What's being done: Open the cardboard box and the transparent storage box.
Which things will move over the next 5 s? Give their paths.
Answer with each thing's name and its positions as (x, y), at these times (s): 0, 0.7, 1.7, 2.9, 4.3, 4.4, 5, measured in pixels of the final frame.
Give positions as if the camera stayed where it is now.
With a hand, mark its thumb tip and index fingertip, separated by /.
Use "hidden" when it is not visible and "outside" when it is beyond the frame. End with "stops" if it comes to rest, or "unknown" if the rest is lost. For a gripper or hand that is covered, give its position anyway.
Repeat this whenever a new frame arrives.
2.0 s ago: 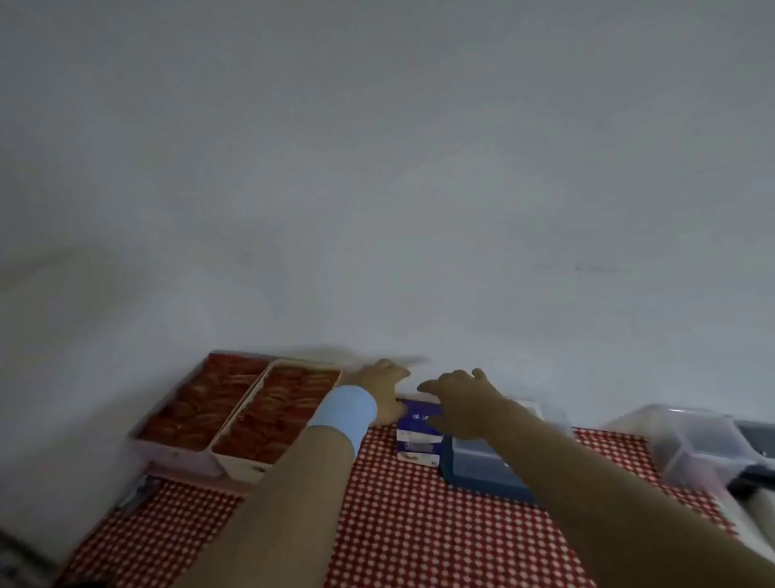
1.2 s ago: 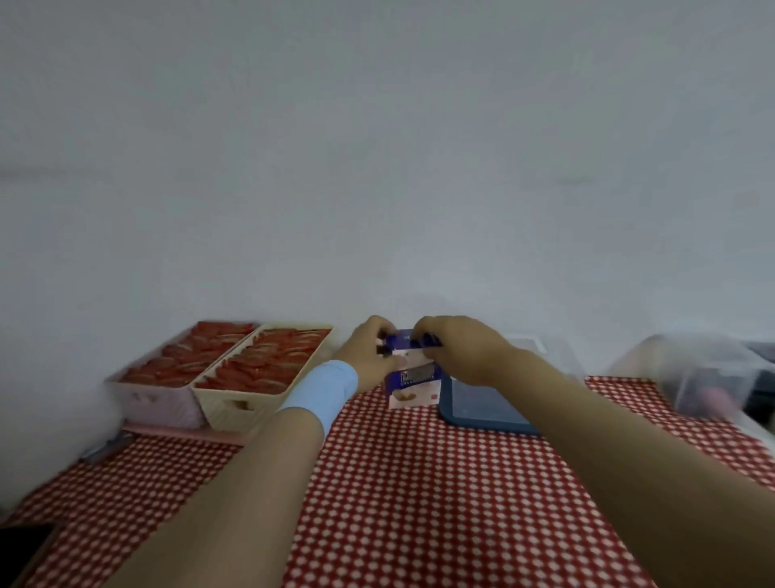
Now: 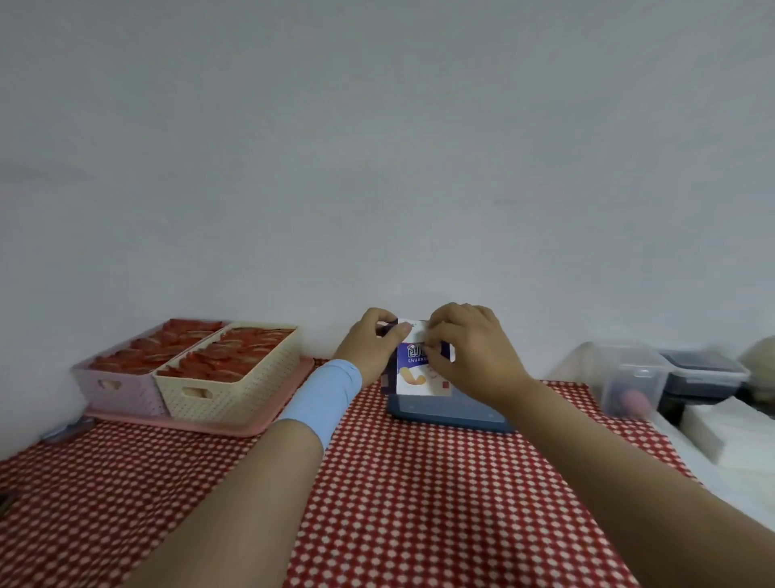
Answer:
blue and white cardboard bandage box: (420, 361) (326, 368) (337, 379) (329, 392) (323, 401) (320, 401) (336, 383)
left hand: (404, 321)/(395, 319) (332, 349)/(341, 345) (357, 370)/(355, 338) (351, 389)/(341, 368) (332, 359)/(344, 360) (329, 357)/(343, 358) (318, 355)/(337, 336)
right hand: (427, 351)/(430, 349) (345, 335)/(343, 335) (357, 342)/(354, 344) (355, 352)/(352, 357) (334, 357)/(349, 374) (324, 371)/(344, 367) (376, 362)/(364, 339)

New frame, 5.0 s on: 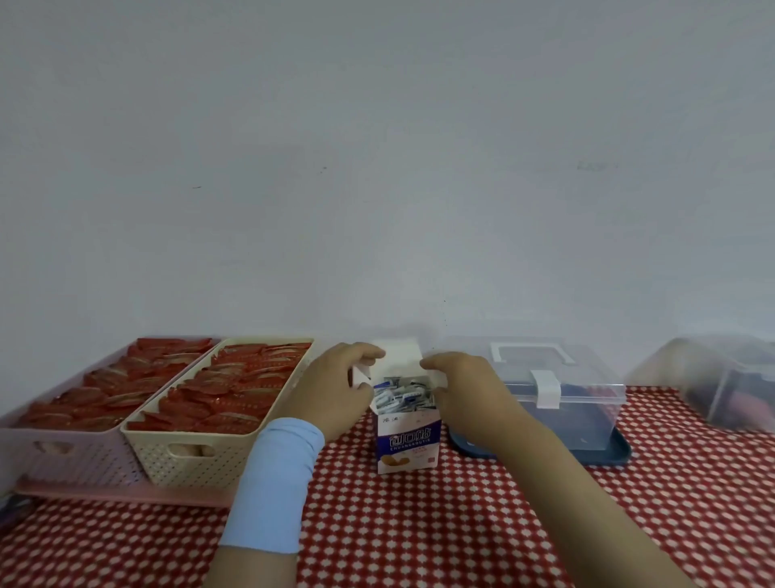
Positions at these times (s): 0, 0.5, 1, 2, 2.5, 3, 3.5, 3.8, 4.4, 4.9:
blue and white cardboard bandage box: (406, 428) (408, 430) (407, 435) (429, 398) stops
left hand: (365, 385)/(388, 356) (388, 378)/(391, 362) (400, 394)/(408, 383) (524, 399)/(522, 358) (521, 352)/(512, 329) (513, 385)/(518, 358) (520, 348)/(521, 315) (490, 325)/(501, 309) (522, 388)/(536, 399) (519, 392)/(514, 367)
right hand: (442, 387)/(419, 355) (437, 393)/(433, 388) (425, 387)/(410, 365) (551, 385)/(562, 375) (561, 356)/(589, 307) (559, 391)/(572, 351) (544, 347)/(544, 318) (559, 321)/(587, 327) (566, 367)/(563, 297) (563, 391)/(556, 343)

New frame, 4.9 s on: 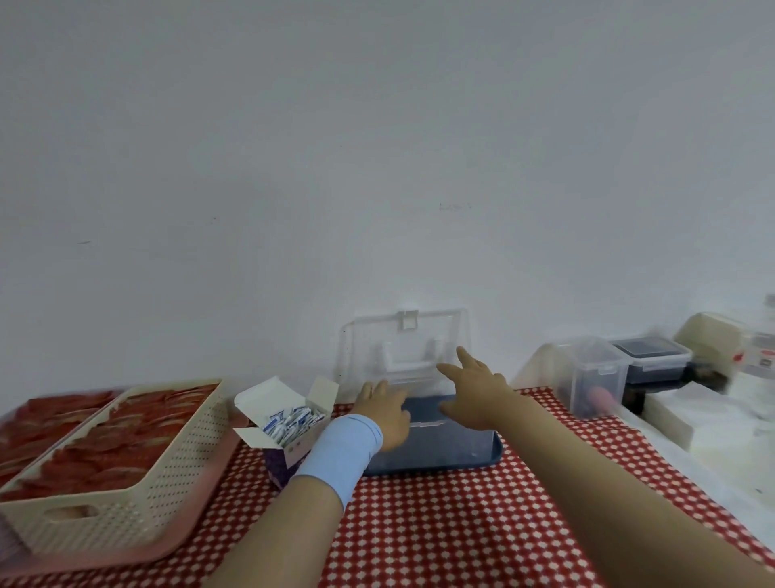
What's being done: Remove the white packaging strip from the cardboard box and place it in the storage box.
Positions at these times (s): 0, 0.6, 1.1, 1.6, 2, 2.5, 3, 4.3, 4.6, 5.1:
blue and white cardboard bandage box: (291, 438) (292, 468) (285, 455) (299, 444) stops
bunch of white and blue wrapped bandage strips: hidden hidden hidden hidden hidden (280, 388) (261, 385) (291, 383) (263, 379) (258, 379)
left hand: (403, 410)/(404, 387) (314, 420)/(296, 390) (302, 434)/(278, 389) (310, 421)/(301, 375) (286, 393)/(302, 381) (279, 382)/(286, 379) (258, 377)/(261, 379) (286, 375)/(306, 374) (269, 372)/(276, 376) (268, 374)/(267, 380)
right hand: (442, 404)/(439, 361) (336, 392)/(317, 376) (321, 412)/(314, 395) (327, 410)/(327, 405) (305, 401)/(302, 399) (295, 361)/(289, 349) (288, 395)/(291, 397) (299, 360)/(295, 340) (291, 364)/(284, 350) (281, 420)/(276, 423)

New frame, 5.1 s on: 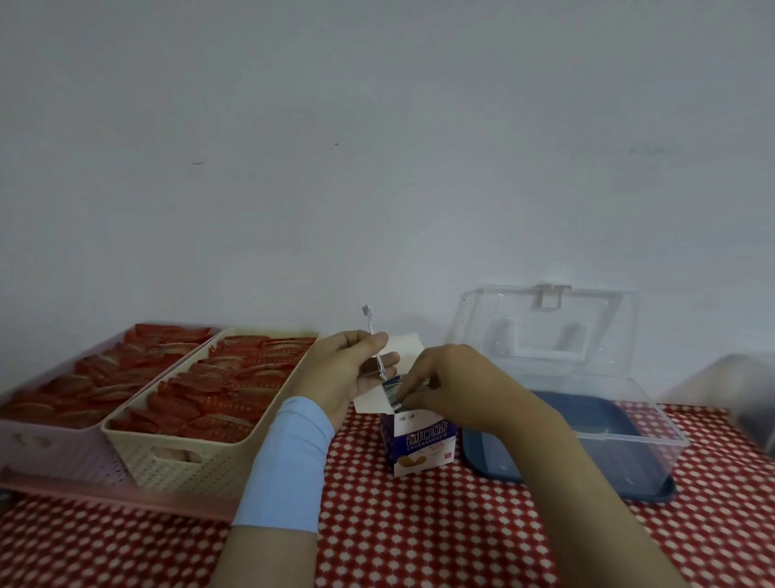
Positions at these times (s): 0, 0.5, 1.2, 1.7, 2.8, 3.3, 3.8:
bunch of white and blue wrapped bandage strips: (374, 342) (390, 343) (421, 358) (414, 359) (372, 344) (427, 355) (462, 356)
left hand: (386, 338)/(384, 345) (397, 340)/(402, 349) (422, 343)/(447, 346) (418, 347)/(438, 349) (369, 337)/(371, 328) (421, 344)/(426, 340) (465, 345)/(481, 345)
right hand: (399, 396)/(392, 398) (434, 327)/(423, 319) (427, 324)/(425, 310) (430, 323)/(418, 307) (426, 334)/(422, 344) (441, 318)/(434, 326) (449, 323)/(441, 318)

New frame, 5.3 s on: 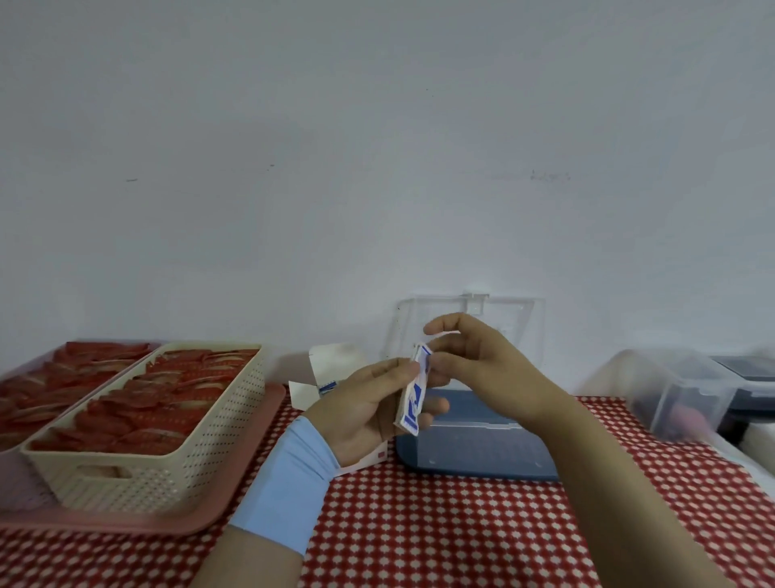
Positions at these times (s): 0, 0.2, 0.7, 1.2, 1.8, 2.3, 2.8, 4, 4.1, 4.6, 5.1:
bunch of white and blue wrapped bandage strips: (413, 389) (425, 395) (449, 342) (450, 387) (434, 430) (431, 436) (427, 442) stops
bunch of white and blue wrapped bandage strips: hidden hidden hidden hidden hidden hidden hidden (347, 377) (349, 376) (324, 351) (316, 350)
left hand: (415, 361)/(437, 362) (429, 370)/(447, 373) (437, 356)/(442, 347) (405, 381)/(420, 373) (402, 423)/(401, 422) (417, 415)/(414, 418) (416, 406)/(414, 417) (336, 355)/(351, 355) (345, 355)/(352, 368) (317, 340)/(320, 347) (312, 334)/(319, 341)
right hand: (434, 355)/(424, 341) (448, 361)/(433, 363) (463, 333)/(455, 324) (460, 368)/(461, 378) (441, 414)/(454, 414) unknown

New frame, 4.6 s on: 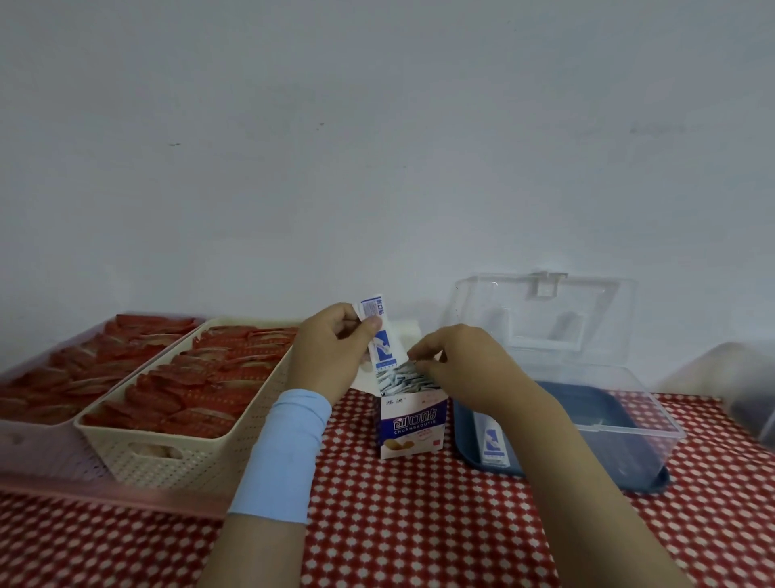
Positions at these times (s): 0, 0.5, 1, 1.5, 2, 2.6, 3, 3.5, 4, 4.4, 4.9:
bunch of white and blue wrapped bandage strips: (379, 332) (371, 331) (411, 347) (414, 357) (400, 342) (366, 329) (376, 335) (387, 345) (389, 324) (432, 340) (430, 351)
left hand: (371, 320)/(374, 327) (366, 313)/(375, 321) (407, 327)/(408, 330) (414, 334)/(429, 341) (397, 338)/(412, 334) (370, 324)/(370, 285) (384, 326)/(367, 315) (396, 342)/(383, 335) (392, 320)/(387, 315) (425, 334)/(439, 330) (429, 328)/(454, 327)
right hand: (415, 357)/(406, 353) (434, 310)/(419, 317) (419, 321)/(409, 287) (411, 326)/(406, 308) (409, 308)/(395, 291) (415, 362)/(400, 365) (422, 352)/(408, 338) (434, 354)/(418, 360) (452, 313)/(437, 310) (441, 309)/(430, 311) (426, 321)/(428, 281)

